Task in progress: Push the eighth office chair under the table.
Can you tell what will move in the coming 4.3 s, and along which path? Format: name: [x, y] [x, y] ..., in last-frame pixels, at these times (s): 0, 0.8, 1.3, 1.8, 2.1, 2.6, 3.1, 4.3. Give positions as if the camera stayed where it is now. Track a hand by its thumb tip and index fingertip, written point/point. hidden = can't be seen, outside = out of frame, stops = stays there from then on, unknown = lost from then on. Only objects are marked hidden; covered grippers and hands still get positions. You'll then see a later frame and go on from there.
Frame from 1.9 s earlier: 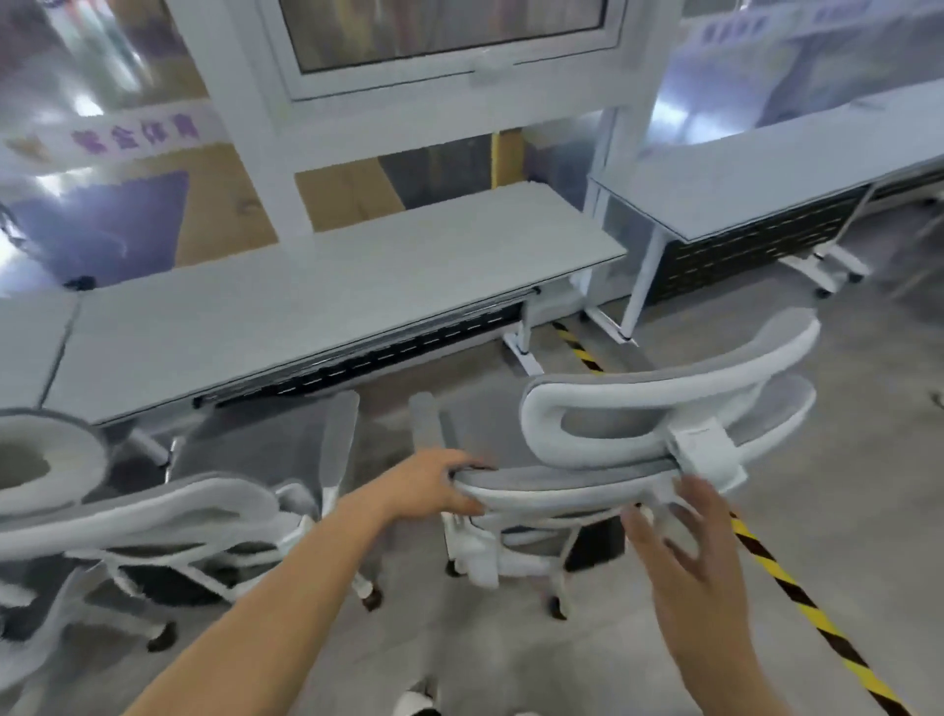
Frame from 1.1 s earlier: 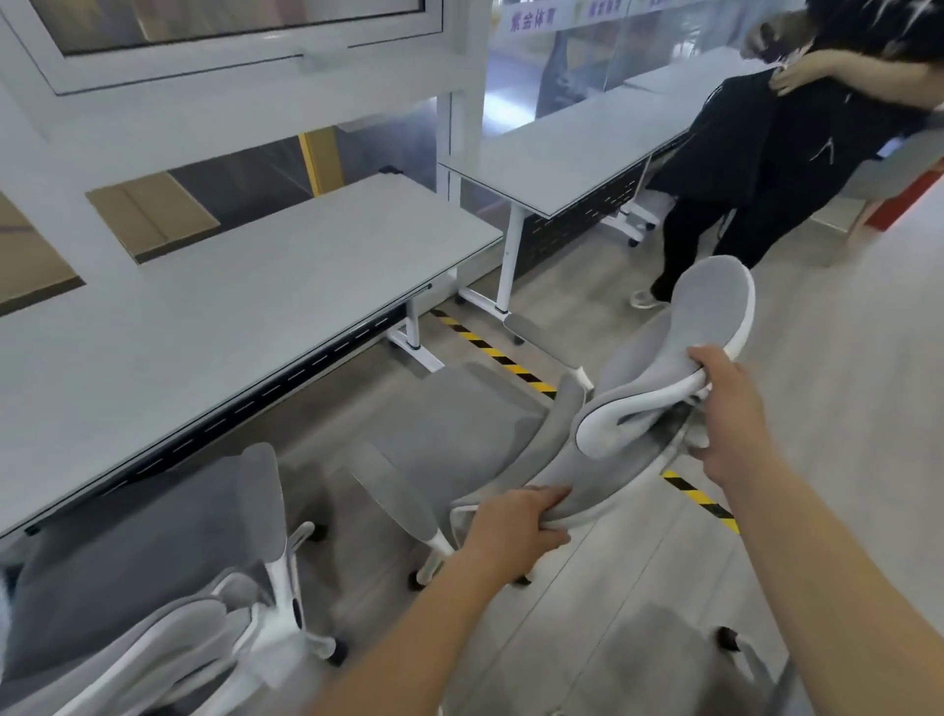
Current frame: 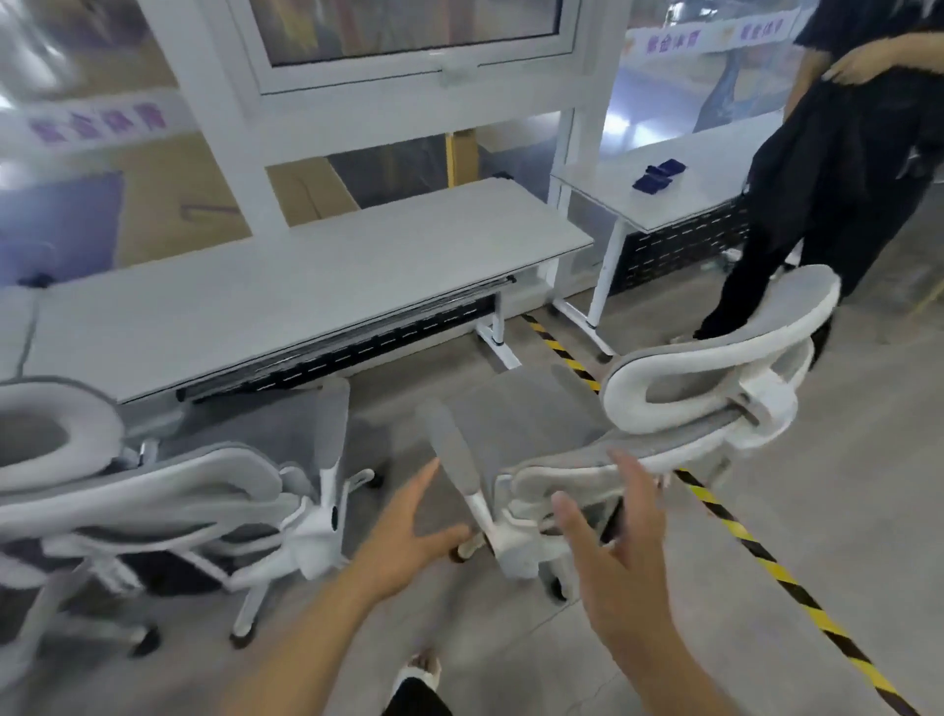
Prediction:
white and grey mesh office chair: [170, 509] [39, 558] [39, 549] outside outside outside outside outside
left hand: [470, 527]/[442, 454] outside outside outside outside outside outside outside
right hand: [559, 497]/[598, 445] [32, 542]/[101, 476] [21, 553]/[93, 510] outside outside outside outside outside

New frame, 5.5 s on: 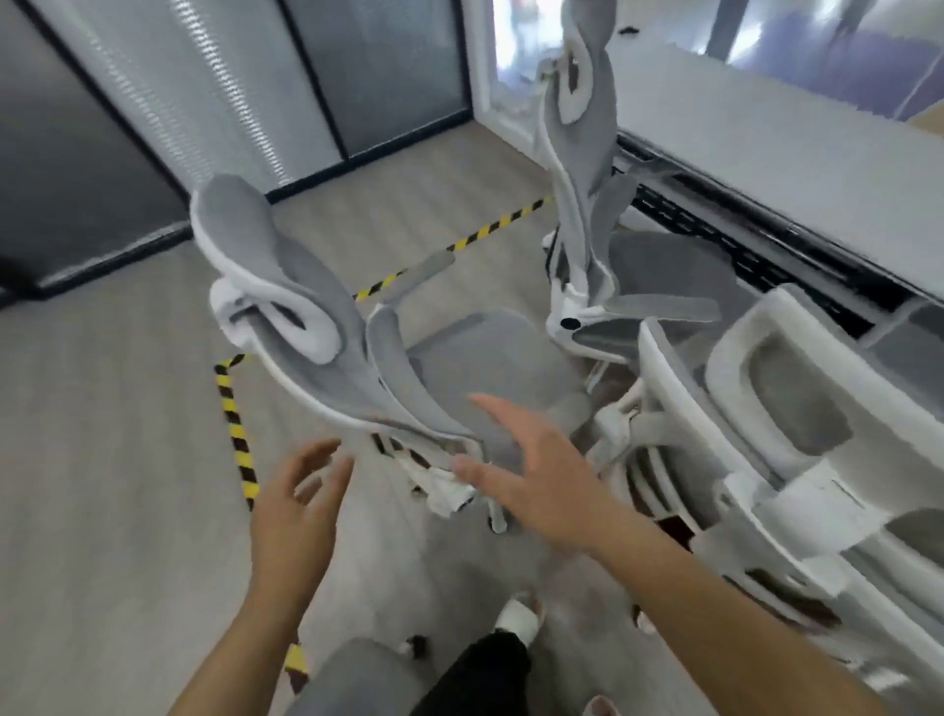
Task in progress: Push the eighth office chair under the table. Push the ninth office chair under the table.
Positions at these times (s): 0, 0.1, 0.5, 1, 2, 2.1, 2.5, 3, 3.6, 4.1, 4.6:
white and grey mesh office chair: [619, 244] [619, 244] [619, 244] [619, 244] [590, 212] [596, 211] [588, 224] [570, 250] [498, 237] [440, 244] [434, 242]
white and grey mesh office chair: [406, 376] [406, 376] [373, 387] [283, 422] hidden hidden hidden hidden [234, 83] stops
left hand: [348, 455]/[344, 438] [294, 462]/[272, 445] [285, 402]/[249, 389] [114, 441]/[84, 427] [432, 146]/[432, 124] [453, 116]/[458, 93] [556, 66]/[585, 28] [524, 69]/[534, 68] [401, 84]/[420, 87] [368, 92]/[373, 95] [347, 91]/[350, 80]
right hand: [448, 458]/[460, 393] [356, 412]/[364, 352] [207, 313]/[187, 296] outside/[25, 320] [493, 14]/outside [506, 1]/outside outside outside [415, 6]/[415, 2] [363, 19]/[363, 36] [344, 17]/[348, 48]

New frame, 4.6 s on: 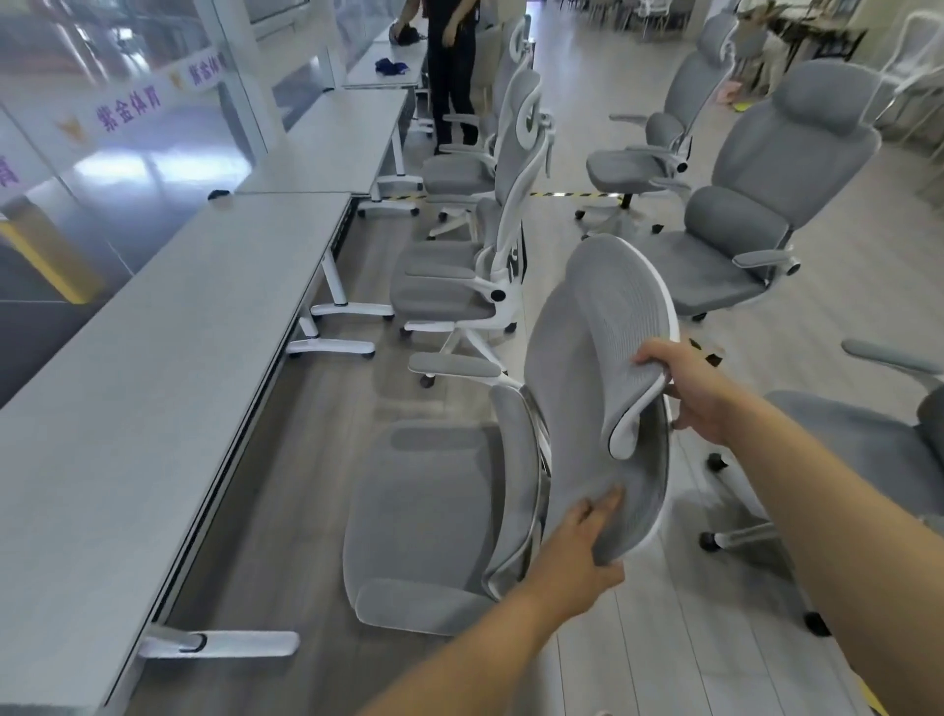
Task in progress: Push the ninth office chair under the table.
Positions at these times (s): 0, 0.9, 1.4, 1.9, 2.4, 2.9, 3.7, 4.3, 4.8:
white and grey mesh office chair: [878, 458] [878, 458] [878, 458] [878, 458] [878, 458] [878, 458] [878, 458] [878, 458] outside
left hand: [625, 568]/[623, 483] [627, 570]/[624, 487] [623, 568]/[622, 487] [657, 592]/[618, 483] outside outside outside outside outside
right hand: [631, 360]/[632, 346] [633, 360]/[634, 350] [632, 359]/[633, 347] [664, 332]/[664, 316] outside outside outside outside outside

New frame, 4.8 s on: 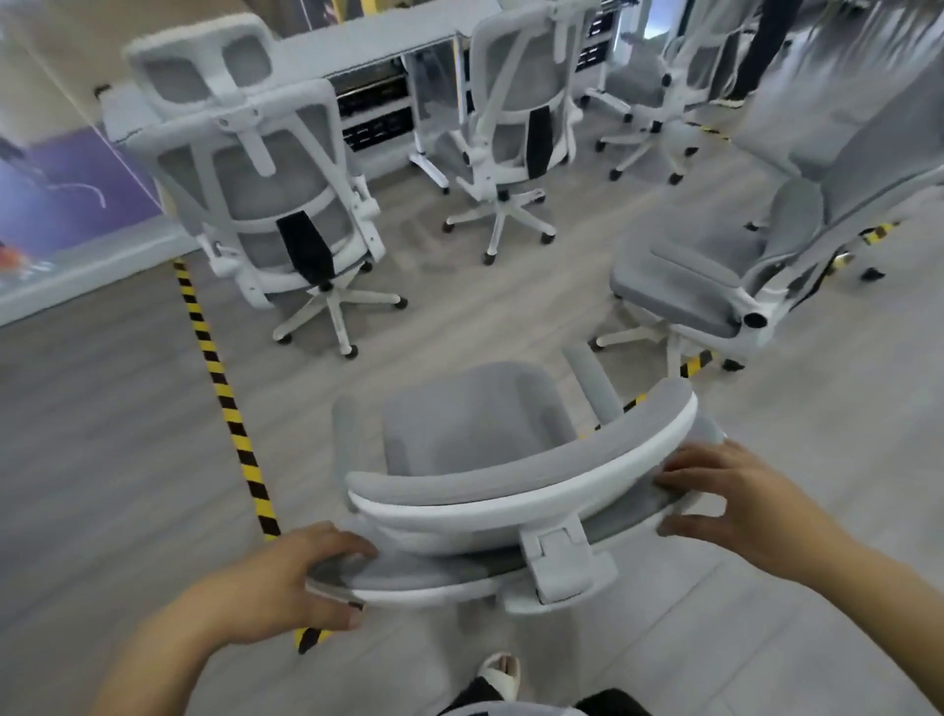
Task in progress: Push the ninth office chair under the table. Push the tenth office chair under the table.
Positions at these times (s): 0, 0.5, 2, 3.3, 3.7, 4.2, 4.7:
white and grey mesh office chair: [509, 517] [510, 475] [393, 375] [573, 274] stops
left hand: [365, 617]/[382, 556] [497, 570]/[477, 532] [305, 383]/[263, 371] [345, 369]/[268, 355] [726, 273]/[694, 221] outside/[939, 128] outside
right hand: [659, 520]/[654, 483] [703, 401]/[671, 383] [461, 305]/[461, 282] [516, 305]/[507, 254] [787, 270]/[775, 235] outside outside

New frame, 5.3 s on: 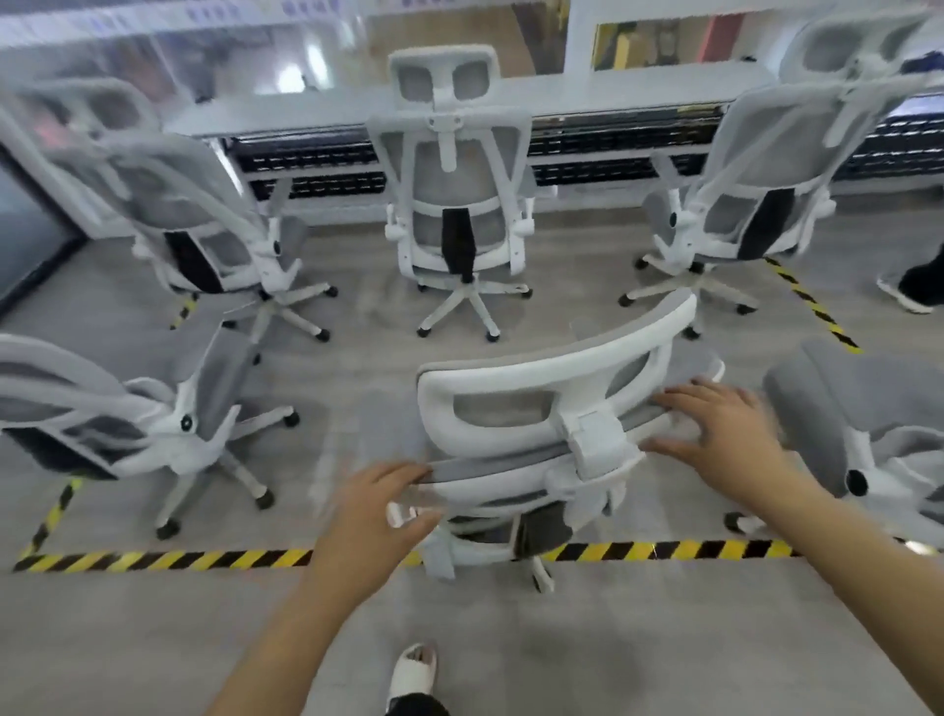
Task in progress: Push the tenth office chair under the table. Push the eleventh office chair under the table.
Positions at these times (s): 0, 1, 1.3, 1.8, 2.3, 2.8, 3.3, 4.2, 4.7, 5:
white and grey mesh office chair: [531, 472] [488, 388] [488, 377] [494, 384] [482, 385] [483, 389] [484, 387] [598, 362] stops
left hand: [439, 510]/[430, 474] [395, 334]/[370, 321] [391, 324]/[367, 313] [388, 328]/[366, 314] [389, 332]/[367, 314] [397, 335]/[376, 318] [396, 335]/[373, 313] [559, 379]/[533, 320] [933, 477]/outside outside
right hand: [640, 438]/[651, 401] [514, 341]/[538, 321] [512, 327]/[531, 307] [517, 334]/[533, 310] [515, 332]/[531, 309] [522, 329]/[537, 304] [523, 327]/[538, 302] [681, 415]/[711, 374] outside outside

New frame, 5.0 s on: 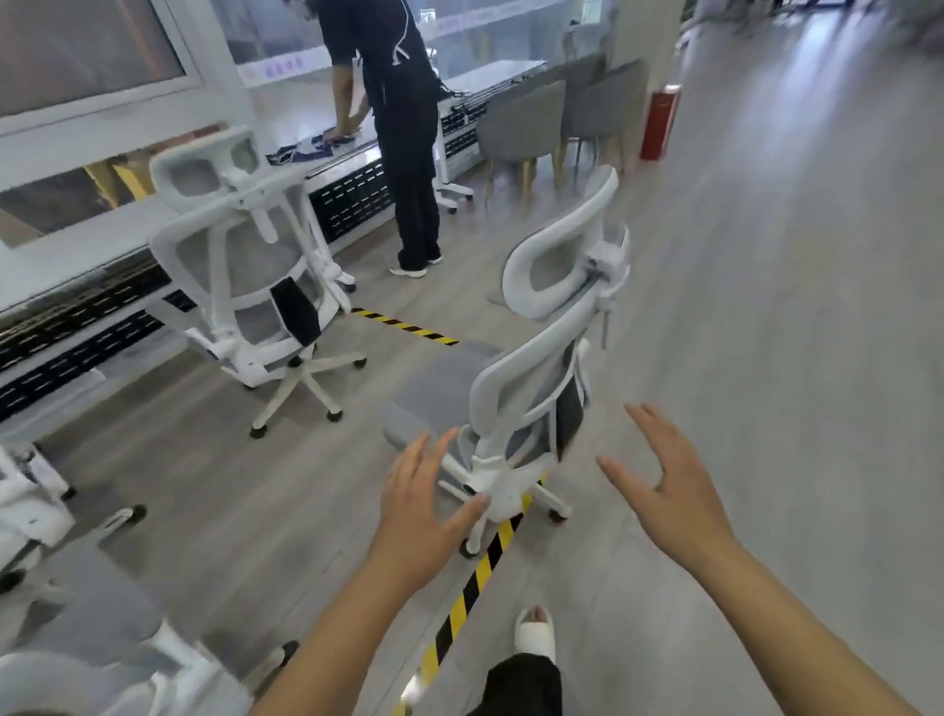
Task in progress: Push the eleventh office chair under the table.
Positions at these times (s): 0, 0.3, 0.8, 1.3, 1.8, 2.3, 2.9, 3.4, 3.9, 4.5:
white and grey mesh office chair: [516, 391] [526, 328] [555, 295] [589, 268] [589, 265] [518, 265] [491, 256] [479, 248] [491, 255] [498, 261]
left hand: [487, 492]/[459, 425] [528, 359]/[517, 336] [540, 328]/[536, 315] [573, 306]/[542, 310] [565, 298]/[535, 299] [480, 286]/[457, 288] [470, 283]/[446, 279] [462, 269]/[439, 274] [463, 279]/[442, 277] [465, 285]/[443, 285]
right hand: [602, 459]/[626, 404] [622, 319]/[631, 286] [630, 265]/[613, 245] [624, 247]/[610, 247] [615, 232]/[593, 232] [542, 229]/[529, 222] [532, 229]/[518, 218] [520, 223]/[507, 209] [523, 225]/[510, 215] [519, 228]/[508, 218]

